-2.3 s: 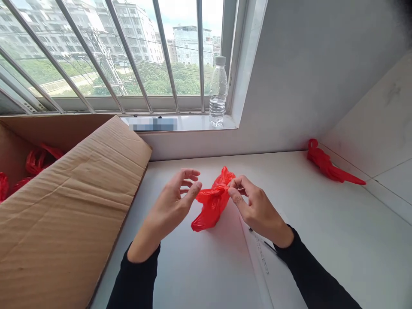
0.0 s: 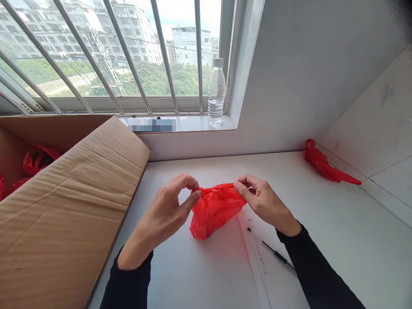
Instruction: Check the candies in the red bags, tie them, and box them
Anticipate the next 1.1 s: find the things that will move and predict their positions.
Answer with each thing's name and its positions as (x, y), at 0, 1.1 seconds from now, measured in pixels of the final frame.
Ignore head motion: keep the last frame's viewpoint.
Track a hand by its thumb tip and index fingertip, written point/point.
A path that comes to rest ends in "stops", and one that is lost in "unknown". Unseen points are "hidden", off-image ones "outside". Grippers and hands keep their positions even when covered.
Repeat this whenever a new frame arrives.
red plastic bag of candies: (216, 209) (221, 200)
left hand: (201, 190)/(196, 195) (208, 190)/(207, 187)
right hand: (235, 182)/(236, 192) (253, 167)/(248, 172)

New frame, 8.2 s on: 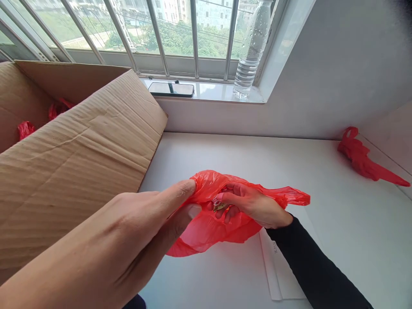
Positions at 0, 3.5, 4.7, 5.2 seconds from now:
red plastic bag of candies: (219, 219) (313, 241) (284, 235) (277, 232)

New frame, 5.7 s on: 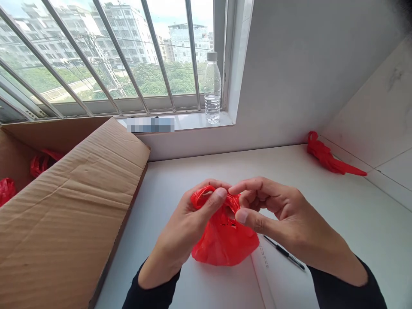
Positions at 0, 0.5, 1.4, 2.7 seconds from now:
red plastic bag of candies: (224, 233) (224, 227) (217, 225) (234, 201)
left hand: (227, 189)/(233, 193) (215, 211)/(219, 205) (204, 199)/(220, 195) (210, 183)/(215, 212)
right hand: (239, 212)/(231, 197) (225, 200)/(217, 193) (234, 182)/(230, 183) (247, 165)/(244, 172)

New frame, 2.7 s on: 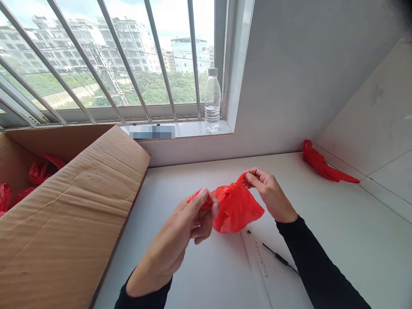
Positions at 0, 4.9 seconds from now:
red plastic bag of candies: (322, 166) (266, 156)
right hand: (246, 172)/(243, 179) (297, 146)/(288, 151)

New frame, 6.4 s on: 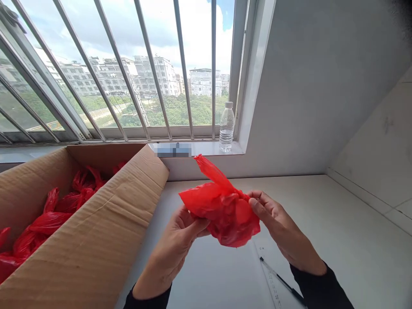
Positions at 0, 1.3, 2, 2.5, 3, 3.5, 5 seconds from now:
red plastic bag of candies: (223, 212) (221, 213) (221, 230) (224, 225) (225, 228) (225, 229) (228, 258)
left hand: (214, 215)/(215, 204) (216, 208)/(217, 202) (213, 218)/(208, 224) (204, 207)/(204, 215) unknown
right hand: (250, 199)/(242, 201) (251, 196)/(250, 203) (243, 207)/(241, 209) (257, 198)/(258, 201) (261, 215)/(264, 222) (276, 208)/(275, 210) (247, 232)/(243, 238)

